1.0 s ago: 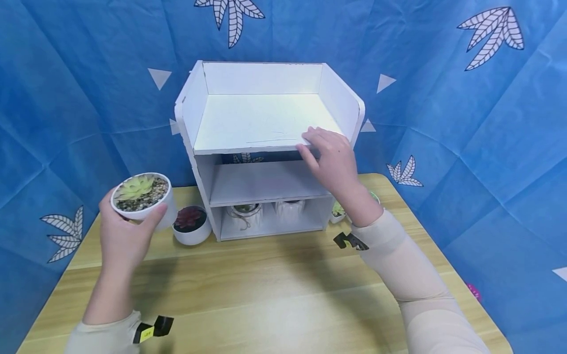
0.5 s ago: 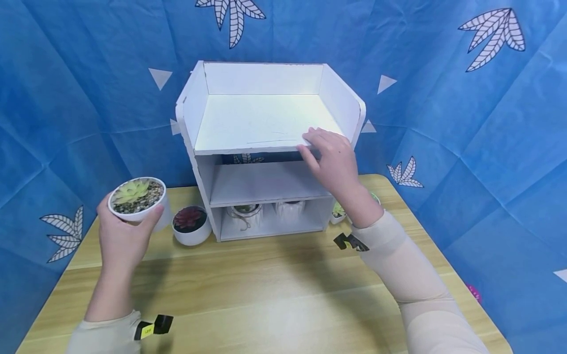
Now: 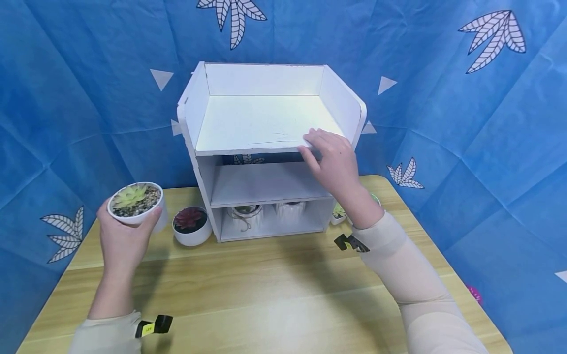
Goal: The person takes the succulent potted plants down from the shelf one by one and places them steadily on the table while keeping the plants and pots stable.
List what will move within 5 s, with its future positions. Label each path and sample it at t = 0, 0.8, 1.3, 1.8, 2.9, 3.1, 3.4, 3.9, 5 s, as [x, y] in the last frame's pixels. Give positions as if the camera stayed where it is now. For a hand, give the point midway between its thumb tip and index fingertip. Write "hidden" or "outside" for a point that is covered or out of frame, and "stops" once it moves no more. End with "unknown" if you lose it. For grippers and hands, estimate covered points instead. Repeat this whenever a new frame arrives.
pale green succulent in smooth white pot: [138, 206] [140, 212] [142, 215] [143, 218] [148, 226] stops
left hand: [128, 203] [130, 209] [132, 212] [135, 215] [139, 223] unknown

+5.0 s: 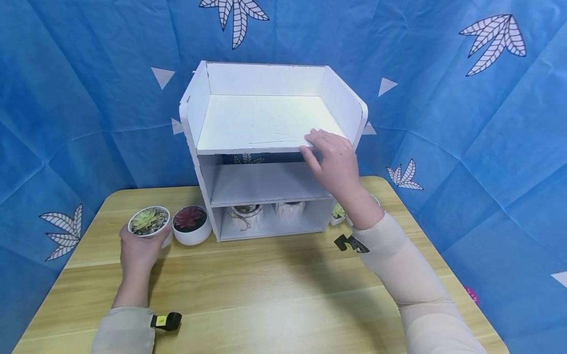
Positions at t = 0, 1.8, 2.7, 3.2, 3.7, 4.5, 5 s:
left hand: [140, 226] [138, 214] [159, 191] [170, 183] [183, 176] [208, 168] [225, 158]

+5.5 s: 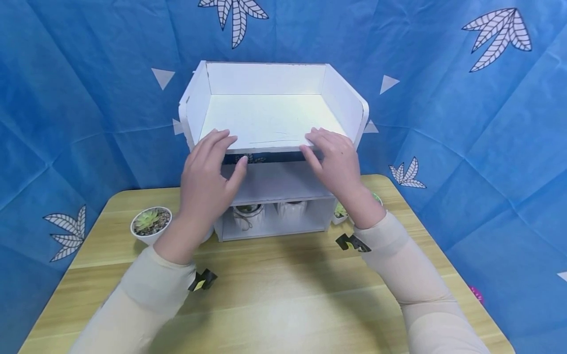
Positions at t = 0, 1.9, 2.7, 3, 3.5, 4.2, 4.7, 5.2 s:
left hand: [237, 147] [247, 141] stops

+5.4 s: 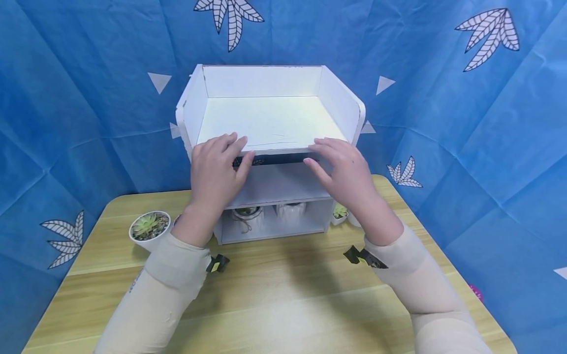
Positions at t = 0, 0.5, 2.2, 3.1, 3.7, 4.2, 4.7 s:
right hand: [303, 155] [306, 165] [306, 197] [299, 214] [297, 219] [296, 215] [296, 211]

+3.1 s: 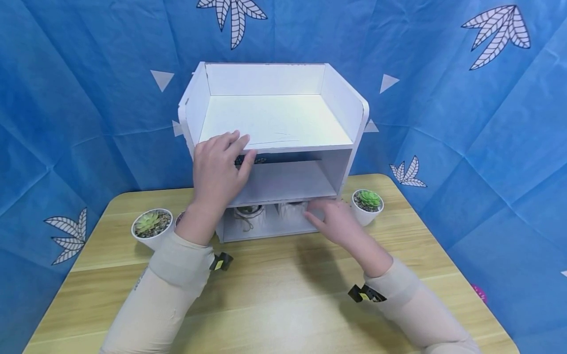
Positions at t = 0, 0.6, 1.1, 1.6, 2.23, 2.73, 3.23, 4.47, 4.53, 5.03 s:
right hand: [301, 213] [299, 218] [298, 214] [298, 210] [292, 208] [288, 202] [286, 202] [284, 204] [284, 205] [288, 208]

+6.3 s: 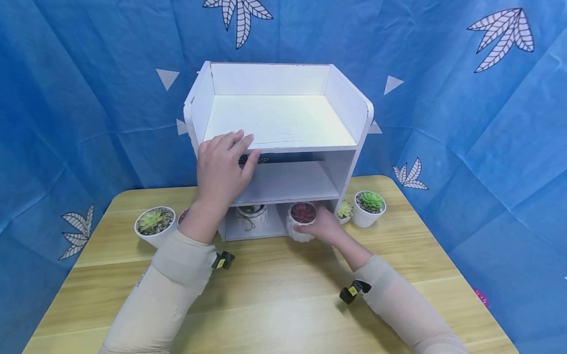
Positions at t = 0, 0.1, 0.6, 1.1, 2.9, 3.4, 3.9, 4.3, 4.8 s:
red succulent in ribbed white pot: [302, 220] [303, 221] [308, 223] [318, 225] [370, 215] [386, 208] [400, 201] [408, 197] [410, 192]
right hand: [297, 216] [297, 217] [305, 219] [315, 221] [367, 211] [384, 203] [399, 195] [409, 190] [411, 186]

